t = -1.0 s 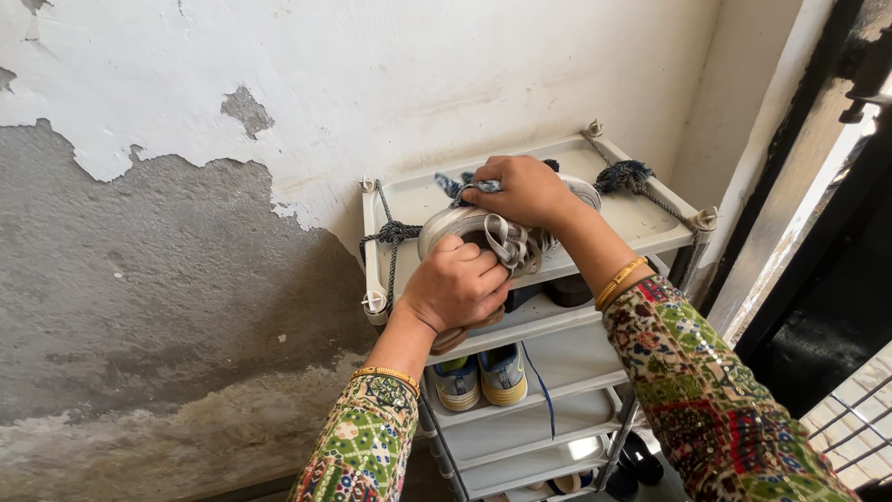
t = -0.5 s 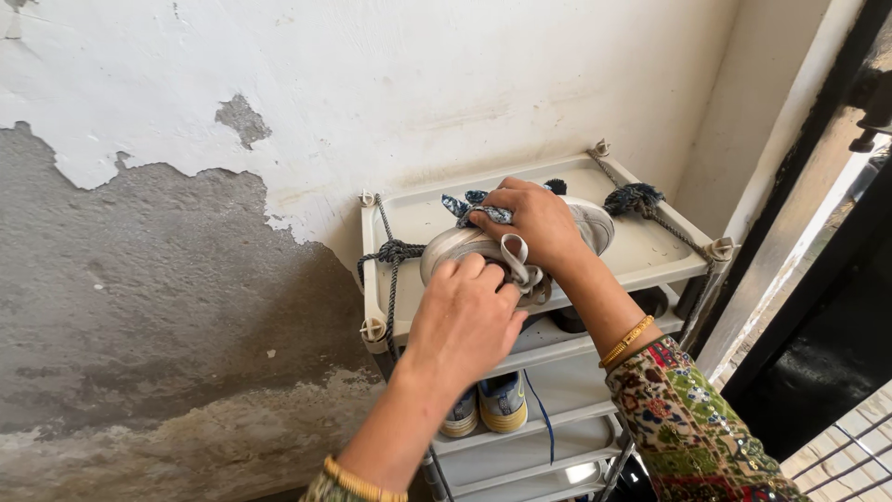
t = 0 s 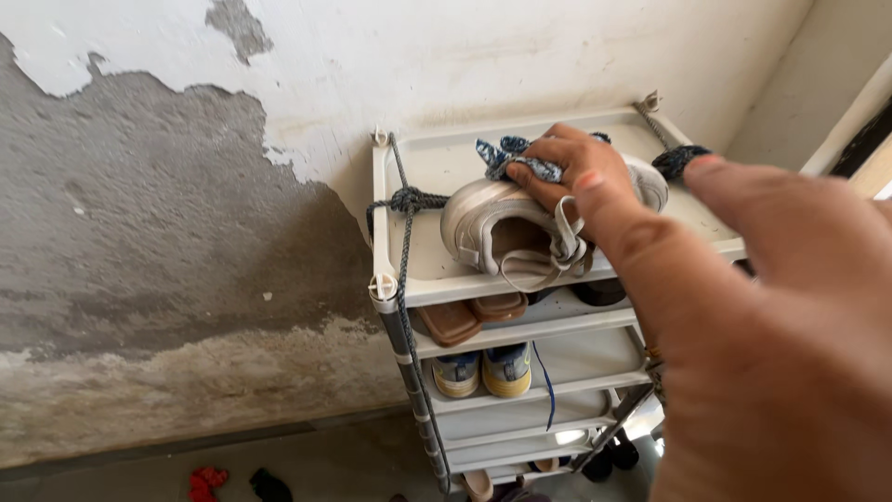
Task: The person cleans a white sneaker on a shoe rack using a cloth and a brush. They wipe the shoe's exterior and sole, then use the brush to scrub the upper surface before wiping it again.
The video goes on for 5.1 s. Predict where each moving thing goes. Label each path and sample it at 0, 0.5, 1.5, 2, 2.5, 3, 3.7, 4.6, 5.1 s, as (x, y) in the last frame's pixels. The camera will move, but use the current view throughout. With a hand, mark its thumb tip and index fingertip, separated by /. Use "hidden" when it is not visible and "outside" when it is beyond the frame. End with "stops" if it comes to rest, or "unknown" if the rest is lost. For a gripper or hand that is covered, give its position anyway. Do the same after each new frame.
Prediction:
white sneaker: (551, 220) (542, 205) (527, 194) (541, 246) (550, 248) (524, 229) (511, 242) (533, 240) (527, 246)
blue patterned cloth: (521, 160) (513, 148) (536, 171) (550, 184) (534, 192) (587, 160) (585, 155) (518, 219) (554, 174)
left hand: (706, 359)/(635, 265) (729, 304)/(660, 217) (656, 232)/(621, 168) (546, 266)/(510, 214) (490, 260)/(482, 222) (478, 267)/(453, 201) (479, 266)/(448, 188) (474, 267)/(429, 190) (469, 269)/(440, 196)
right hand: (506, 173)/(525, 162) (503, 161)/(518, 153) (510, 200)/(526, 193) (532, 189)/(550, 184) (495, 201)/(514, 196) (569, 146)/(584, 148) (566, 161)/(582, 162) (459, 223)/(470, 212) (530, 194)/(543, 185)

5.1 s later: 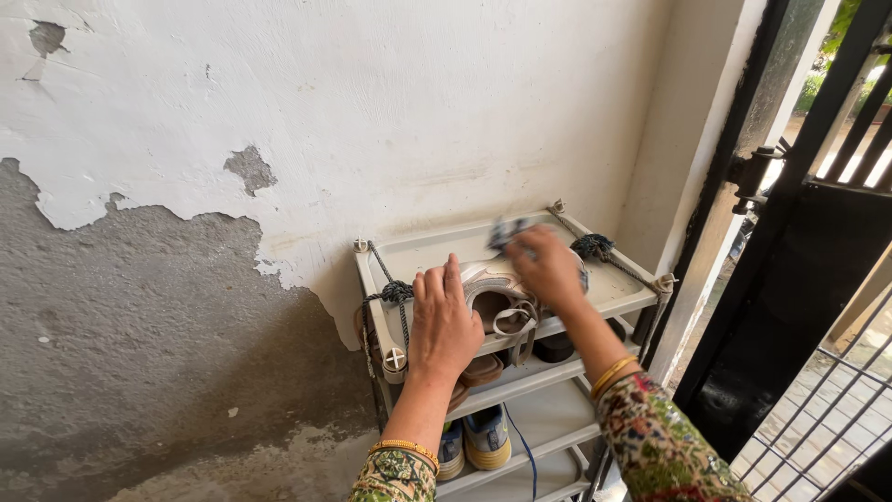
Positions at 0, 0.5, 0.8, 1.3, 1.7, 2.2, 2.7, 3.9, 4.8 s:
white sneaker: (510, 286) (512, 285) (518, 283) (513, 291) (508, 288) (512, 287) (510, 281) (526, 266) (461, 196)
blue patterned cloth: (519, 237) (559, 239) (504, 272) (525, 245) (549, 237) (510, 247) (507, 271) (609, 294) hidden
left hand: (468, 309)/(445, 256) (476, 309)/(448, 256) (472, 302)/(447, 258) (472, 308)/(450, 258) (474, 309)/(449, 257) (474, 309)/(445, 256) (470, 306)/(448, 258) (491, 323)/(474, 296) (441, 249)/(426, 248)
right hand: (505, 251)/(511, 246) (554, 246)/(559, 238) (476, 282)/(477, 269) (517, 261)/(520, 249) (545, 252)/(546, 241) (516, 265)/(514, 253) (483, 288)/(478, 273) (613, 269)/(616, 272) (441, 329)/(421, 321)

